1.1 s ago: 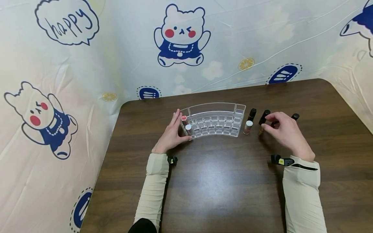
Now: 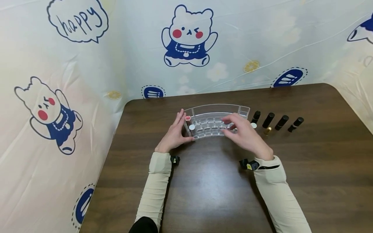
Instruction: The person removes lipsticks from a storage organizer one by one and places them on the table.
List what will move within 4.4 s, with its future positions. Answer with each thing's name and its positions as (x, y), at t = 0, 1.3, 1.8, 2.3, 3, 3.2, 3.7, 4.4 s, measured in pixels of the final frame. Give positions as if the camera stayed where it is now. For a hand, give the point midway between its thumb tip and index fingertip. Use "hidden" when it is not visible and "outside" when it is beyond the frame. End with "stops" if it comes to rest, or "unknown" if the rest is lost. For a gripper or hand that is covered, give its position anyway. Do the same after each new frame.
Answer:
right hand: (216, 126) (187, 129) (186, 129) (186, 129) (186, 130) (186, 130) (186, 128) (187, 126)

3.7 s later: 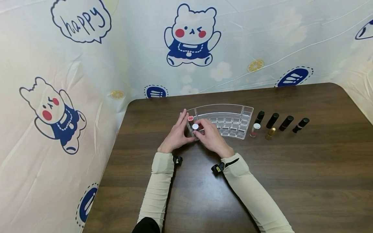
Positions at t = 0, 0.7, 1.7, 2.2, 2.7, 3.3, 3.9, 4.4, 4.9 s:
silver lipstick with white top: (196, 129) (196, 127) (206, 125) (212, 124) (219, 124) (228, 124) (237, 123) (247, 122) (258, 123)
right hand: (189, 128) (189, 127) (199, 125) (206, 124) (214, 123) (223, 123) (233, 122) (243, 121) (254, 121)

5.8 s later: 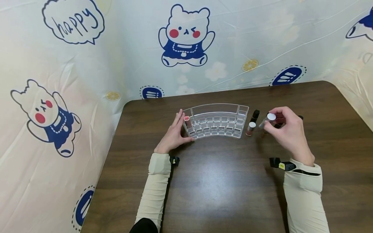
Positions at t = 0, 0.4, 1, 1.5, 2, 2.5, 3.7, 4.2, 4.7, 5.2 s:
silver lipstick with white top: (268, 121) (276, 120) (282, 121) (284, 123) (287, 125) (286, 128) (283, 131) stops
right hand: (264, 118) (273, 118) (279, 118) (281, 121) (285, 123) (283, 127) (280, 130) stops

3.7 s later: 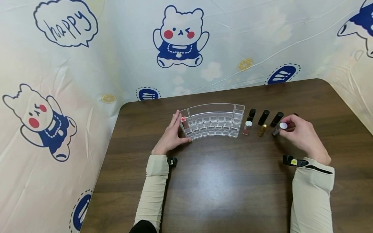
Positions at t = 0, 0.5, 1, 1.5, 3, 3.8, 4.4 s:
right hand: (276, 128) (275, 129) (275, 128) (275, 128) (278, 118) (244, 119) (201, 120)

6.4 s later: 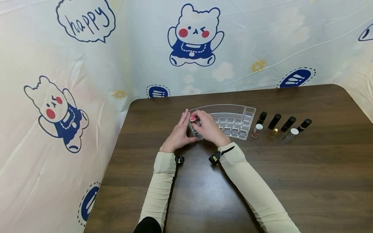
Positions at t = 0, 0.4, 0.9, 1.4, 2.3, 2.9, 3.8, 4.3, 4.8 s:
brown lipstick with red-pink top: (194, 122) (193, 121) (193, 121) (194, 121) (195, 119) (195, 120) (204, 120) (209, 121) (216, 121)
right hand: (186, 121) (186, 120) (186, 120) (187, 120) (187, 118) (187, 118) (197, 117) (202, 117) (210, 117)

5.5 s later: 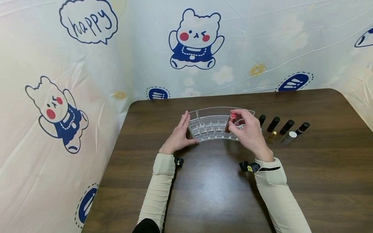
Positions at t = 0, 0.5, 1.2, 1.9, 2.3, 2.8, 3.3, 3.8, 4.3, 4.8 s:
brown lipstick with red-pink top: (230, 123) (236, 123) (246, 122) (262, 122) (273, 123) (283, 124) (288, 125) (292, 127) (301, 126) (307, 127)
right hand: (225, 118) (231, 119) (242, 119) (258, 119) (268, 120) (280, 121) (285, 122) (289, 123) (297, 123) (303, 123)

